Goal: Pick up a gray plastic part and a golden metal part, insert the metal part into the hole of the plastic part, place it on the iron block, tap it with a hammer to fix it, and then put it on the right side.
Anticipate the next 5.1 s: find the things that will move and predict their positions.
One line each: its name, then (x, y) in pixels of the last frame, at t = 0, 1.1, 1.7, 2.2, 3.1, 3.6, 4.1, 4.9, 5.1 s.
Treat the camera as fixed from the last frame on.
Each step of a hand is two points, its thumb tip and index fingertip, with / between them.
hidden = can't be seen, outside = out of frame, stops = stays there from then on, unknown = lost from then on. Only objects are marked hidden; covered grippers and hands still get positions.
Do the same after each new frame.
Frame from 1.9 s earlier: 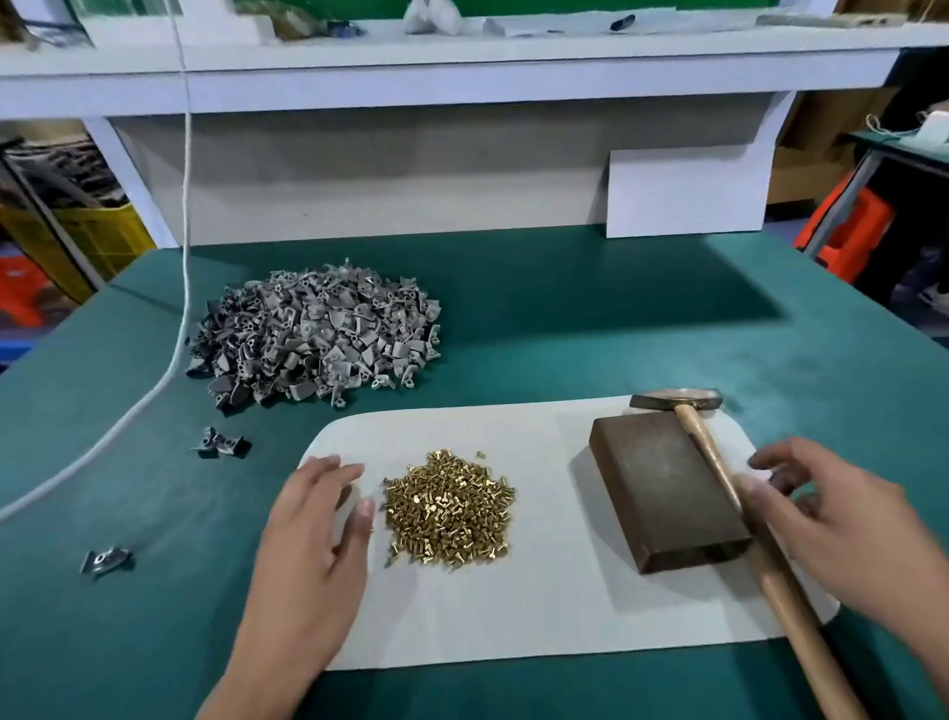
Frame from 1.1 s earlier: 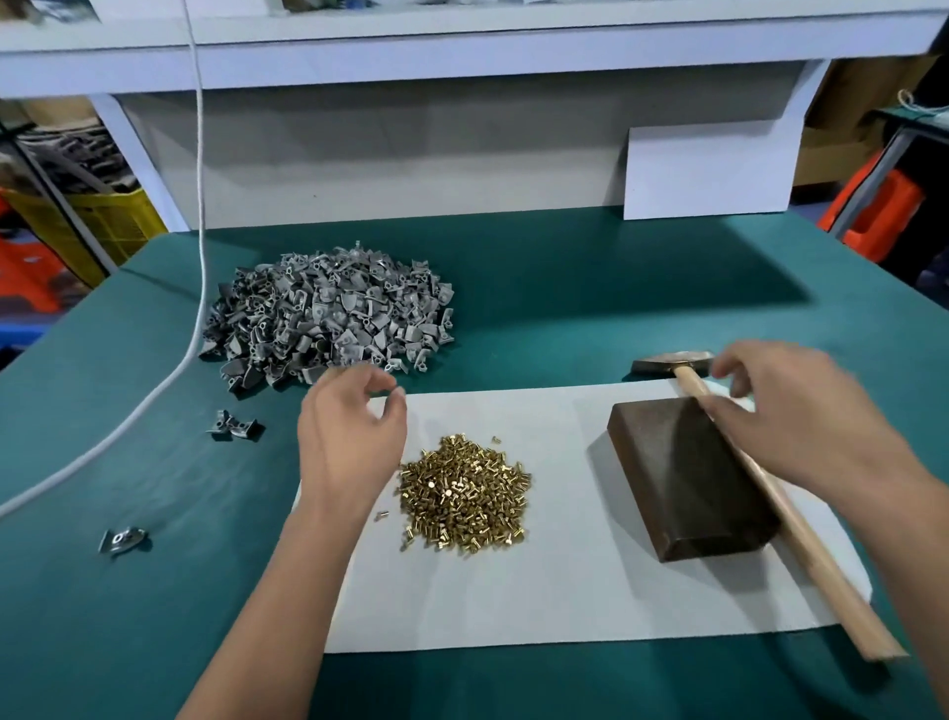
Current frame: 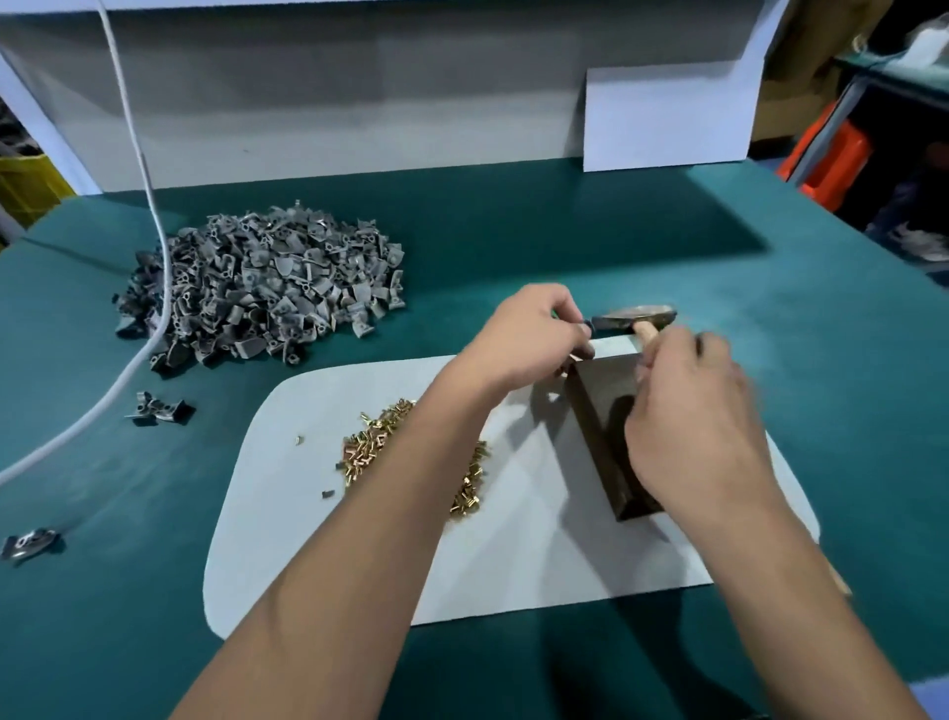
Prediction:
dark iron block: (611, 430) (565, 428) stops
gray plastic clip: (583, 330) (469, 293) (514, 320) (533, 328) (539, 334) (531, 334) (535, 329) (530, 331) (528, 333)
small brass rivet: hidden hidden (556, 324) (537, 330) (543, 338) (540, 336) (547, 330) (538, 336) (538, 339)
left hand: (579, 330)/(578, 336) (464, 307)/(467, 308) (505, 336)/(505, 331) (520, 339)/(522, 328) (531, 350)/(533, 331) (534, 360)/(525, 330) (530, 344)/(521, 309) (527, 352)/(525, 326) (529, 355)/(525, 332)
right hand: (667, 386)/(663, 353) (564, 342)/(567, 350) (564, 317)/(567, 328) (549, 328)/(586, 305) (557, 333)/(586, 303) (552, 333)/(558, 311) (557, 326)/(556, 333) (548, 331)/(542, 337) (548, 332)/(542, 340)

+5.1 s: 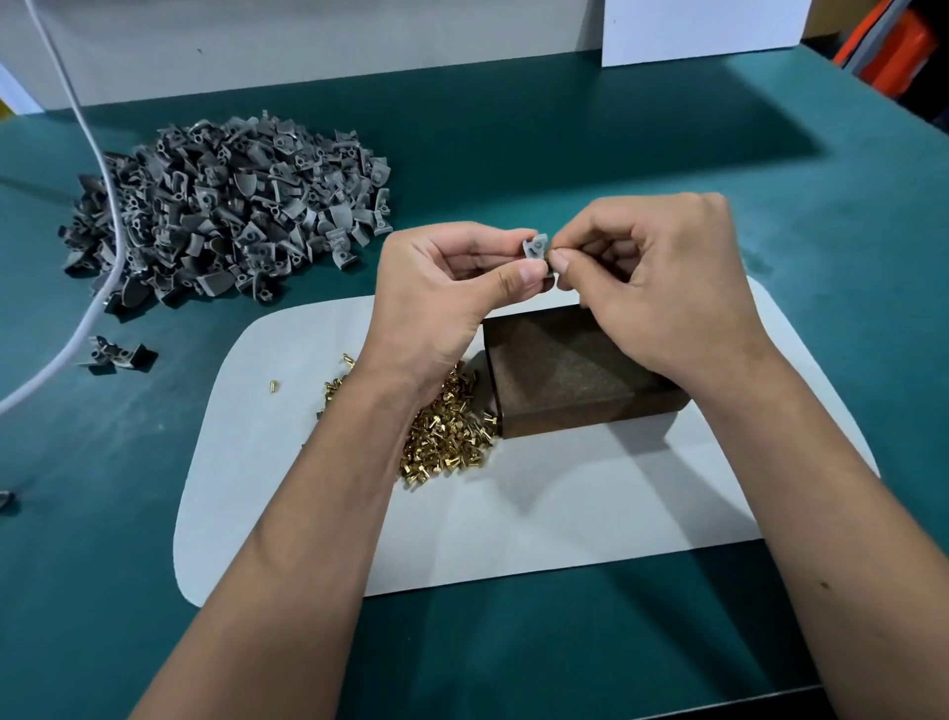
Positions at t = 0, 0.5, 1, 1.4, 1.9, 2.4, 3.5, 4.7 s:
wooden-handled hammer: (688, 236) (688, 236) (688, 236) (688, 236) (688, 236) (660, 246) (601, 240) (657, 68)
dark iron block: (581, 371) (581, 371) (581, 371) (581, 364) (565, 327) (558, 340) stops
gray plastic clip: (537, 251) (544, 256) (550, 244) (537, 241) (545, 305) stops
small brass rivet: (549, 258) (557, 261) (559, 247) (547, 235) (545, 301) stops
left hand: (538, 279)/(533, 250) (546, 285)/(538, 257) (548, 271)/(540, 231) (545, 271)/(522, 245) (539, 317)/(523, 308) (528, 319)/(518, 315) (525, 320)/(518, 315) (527, 316)/(514, 307)
right hand: (562, 249)/(553, 260) (568, 256)/(563, 267) (602, 216)/(573, 243) (594, 428)/(547, 270) (551, 370)/(552, 240) (661, 254)/(703, 243) (588, 239)/(647, 285) (600, 124)/(641, 180)

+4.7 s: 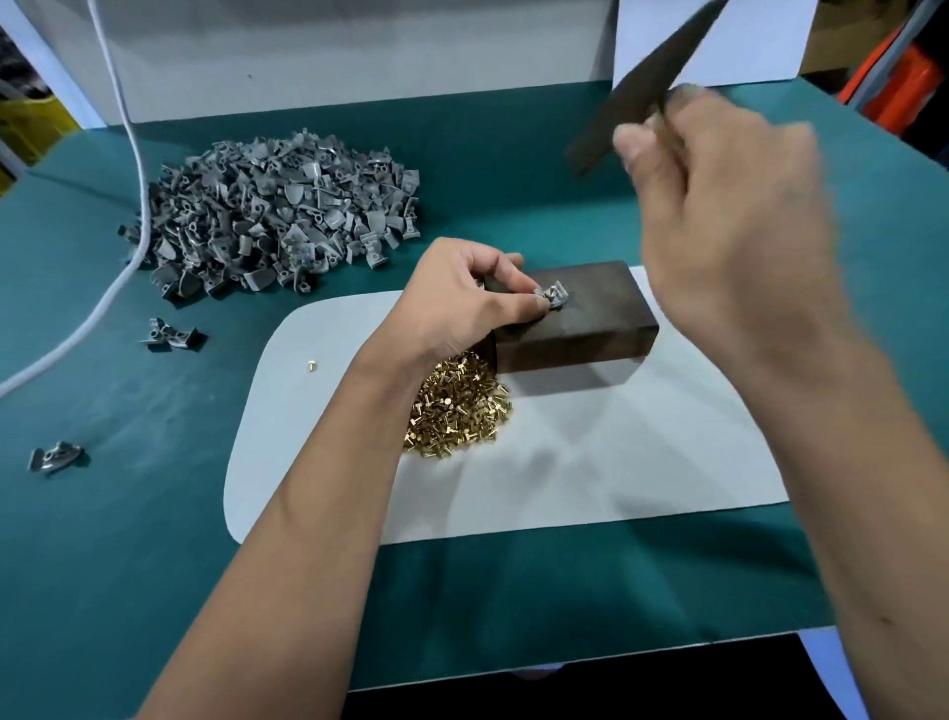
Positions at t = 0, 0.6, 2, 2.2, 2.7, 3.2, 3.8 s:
wooden-handled hammer: (652, 96) (646, 130) (637, 262) hidden hidden hidden (668, 274)
gray plastic clip: (552, 297) (552, 296) (556, 281) (551, 280) (548, 287) (559, 279) (564, 295)
small brass rivet: (552, 294) (552, 293) (559, 274) (556, 274) (558, 272) (559, 271) (567, 289)
left hand: (541, 310)/(530, 300) (543, 311)/(531, 303) (539, 279)/(543, 284) (536, 278)/(538, 285) (541, 265)/(537, 289) (535, 283)/(537, 291) (538, 302)/(535, 302)
right hand: (607, 140)/(641, 187) (626, 152)/(650, 185) (652, 220)/(637, 226) (533, 286)/(542, 264) (530, 301)/(575, 296) (560, 287)/(563, 264) (679, 290)/(700, 288)

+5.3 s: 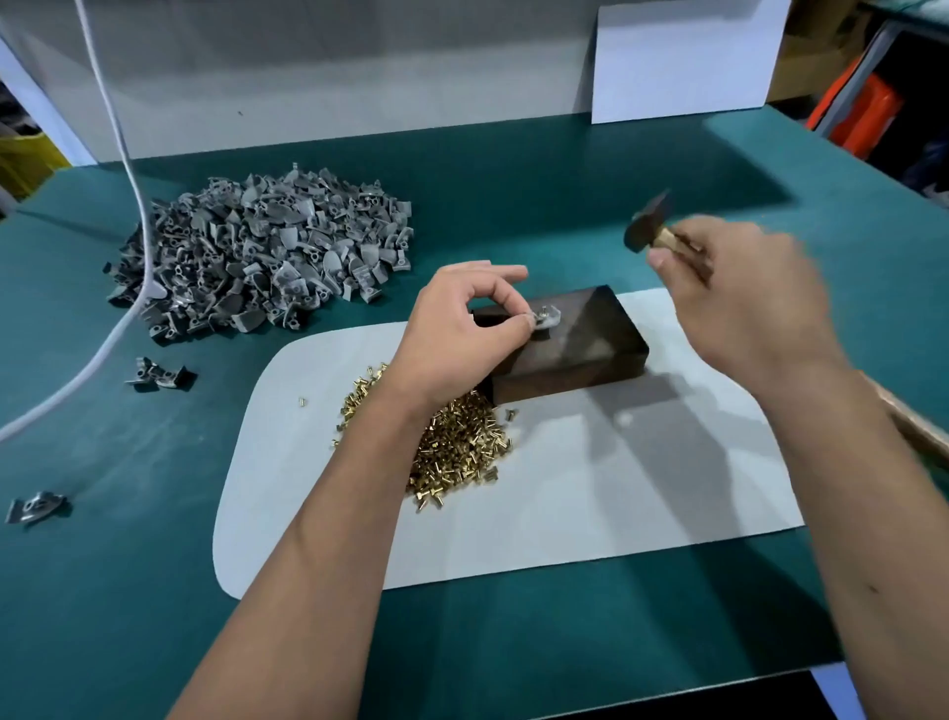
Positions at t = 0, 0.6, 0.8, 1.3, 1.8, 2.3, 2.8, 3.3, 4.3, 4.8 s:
wooden-handled hammer: (675, 245) (721, 362) (738, 405) stops
gray plastic clip: (546, 318) (537, 319) (552, 276) (602, 239) (590, 241) (590, 241) (590, 241) (590, 241) hidden hidden
gray plastic clip: (37, 508) (37, 508) (37, 508) (37, 508) (37, 508) (37, 508) hidden hidden (481, 261) (503, 283)
left hand: (523, 323)/(525, 327) (525, 318)/(527, 324) (545, 275)/(542, 284) (551, 229)/(573, 205) (372, 310)/(380, 308) (306, 319)/(314, 304) (99, 453)/(85, 444) (289, 322)/(262, 306) (491, 284)/(486, 236) (515, 310)/(488, 255)
right hand: (661, 248)/(675, 263) (538, 307)/(526, 292) (557, 269)/(545, 268) (612, 212)/(599, 208) (393, 436)/(374, 423) (371, 431)/(370, 425) (317, 386)/(295, 416) (353, 377)/(325, 406) (516, 255)/(516, 260) (516, 263)/(511, 266)

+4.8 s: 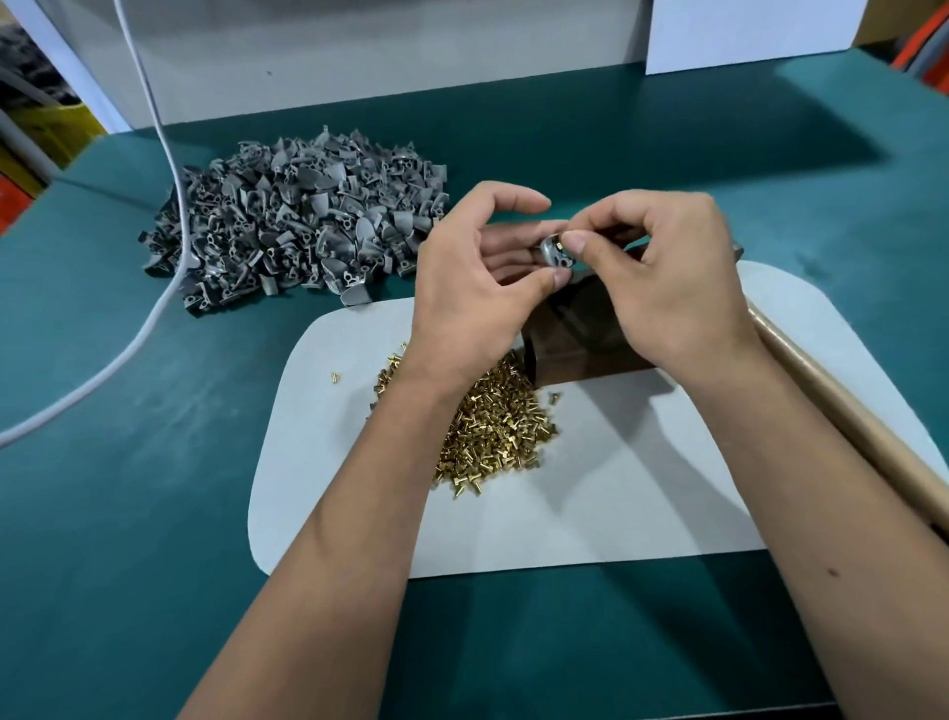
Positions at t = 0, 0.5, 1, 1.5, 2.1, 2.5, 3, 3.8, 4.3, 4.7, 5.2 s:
gray plastic clip: (553, 252) (557, 243) (560, 234) (562, 237) (561, 256) (564, 254) (549, 241) (552, 226) (550, 238) (554, 247) (558, 252)
left hand: (564, 283)/(536, 220) (562, 272)/(544, 232) (562, 263)/(553, 219) (566, 274)/(549, 229) (563, 288)/(553, 239) (567, 282)/(559, 241) (560, 277)/(542, 237) (552, 256)/(548, 216) (553, 275)/(546, 235) (559, 284)/(549, 245) (564, 288)/(552, 244)
right hand: (568, 230)/(561, 234) (580, 215)/(571, 221) (576, 225)/(566, 230) (578, 222)/(568, 228) (575, 241)/(565, 251) (581, 241)/(571, 248) (577, 235)/(568, 229) (577, 232)/(573, 236) (573, 235)/(569, 243) (570, 247)/(572, 258) (580, 244)/(566, 256)

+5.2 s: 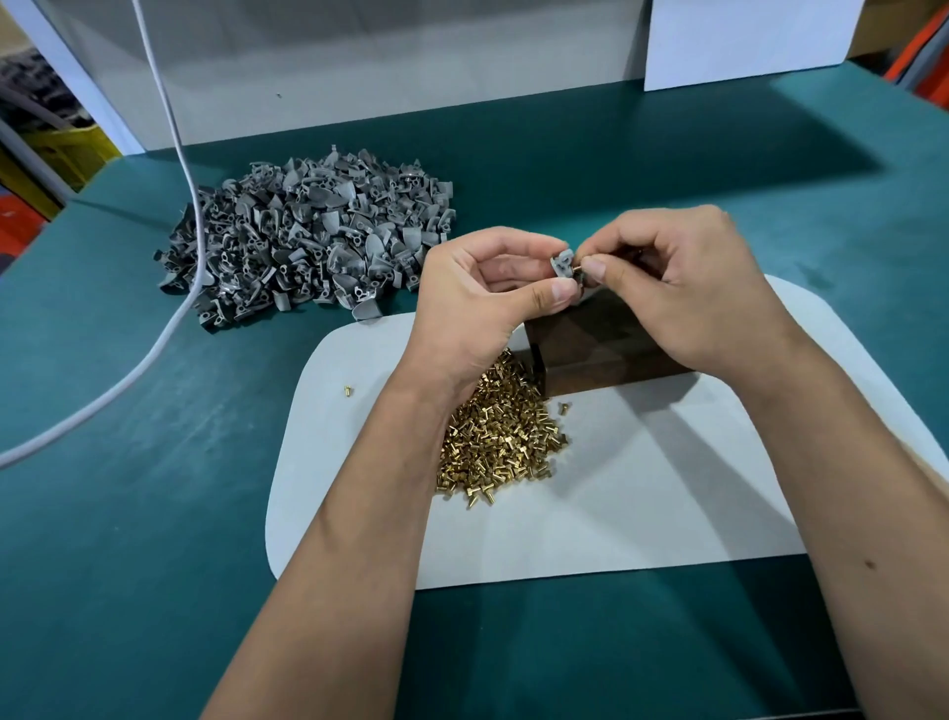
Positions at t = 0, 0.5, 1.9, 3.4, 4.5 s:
wooden-handled hammer: (919, 468) (919, 468) (775, 245) (730, 265) (834, 137)
gray plastic clip: (565, 266) (564, 262) (606, 302) (602, 302) (598, 303)
small brass rivet: (577, 269) (576, 267) (603, 297) stops
left hand: (571, 300)/(559, 259) (570, 296)/(563, 260) (590, 310)/(585, 312) (585, 318)/(578, 308) (582, 318)/(578, 308)
right hand: (586, 258)/(573, 269) (584, 260)/(577, 268) (744, 247)/(768, 287) (652, 241)/(696, 273) (683, 139)/(697, 182)

